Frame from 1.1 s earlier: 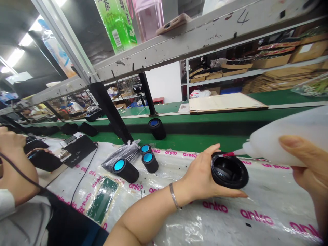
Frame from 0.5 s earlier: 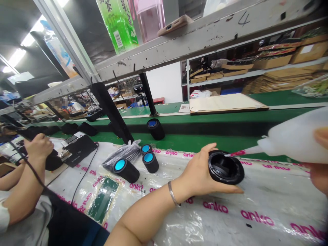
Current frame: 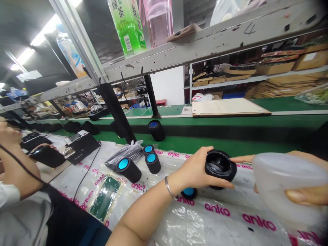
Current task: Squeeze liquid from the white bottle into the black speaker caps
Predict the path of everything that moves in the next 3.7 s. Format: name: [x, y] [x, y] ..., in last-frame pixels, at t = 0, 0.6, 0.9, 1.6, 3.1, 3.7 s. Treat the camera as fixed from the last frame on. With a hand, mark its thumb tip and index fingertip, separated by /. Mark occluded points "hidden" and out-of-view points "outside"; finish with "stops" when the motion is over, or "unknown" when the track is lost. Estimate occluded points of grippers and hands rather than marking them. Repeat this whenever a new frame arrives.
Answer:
white squeeze bottle: [290, 186] [281, 180] [278, 180] [272, 180] [273, 178] [273, 177]
black speaker cap with blue center: [189, 192] [189, 192] [189, 192] [187, 182] [219, 162] [220, 163]
left hand: [238, 192]/[216, 149] [237, 192]/[218, 149] [232, 185]/[211, 142] [187, 181]/[187, 183] [204, 165]/[212, 170] [207, 162]/[213, 167]
right hand: [279, 193]/[250, 171] [273, 184]/[277, 180] unknown

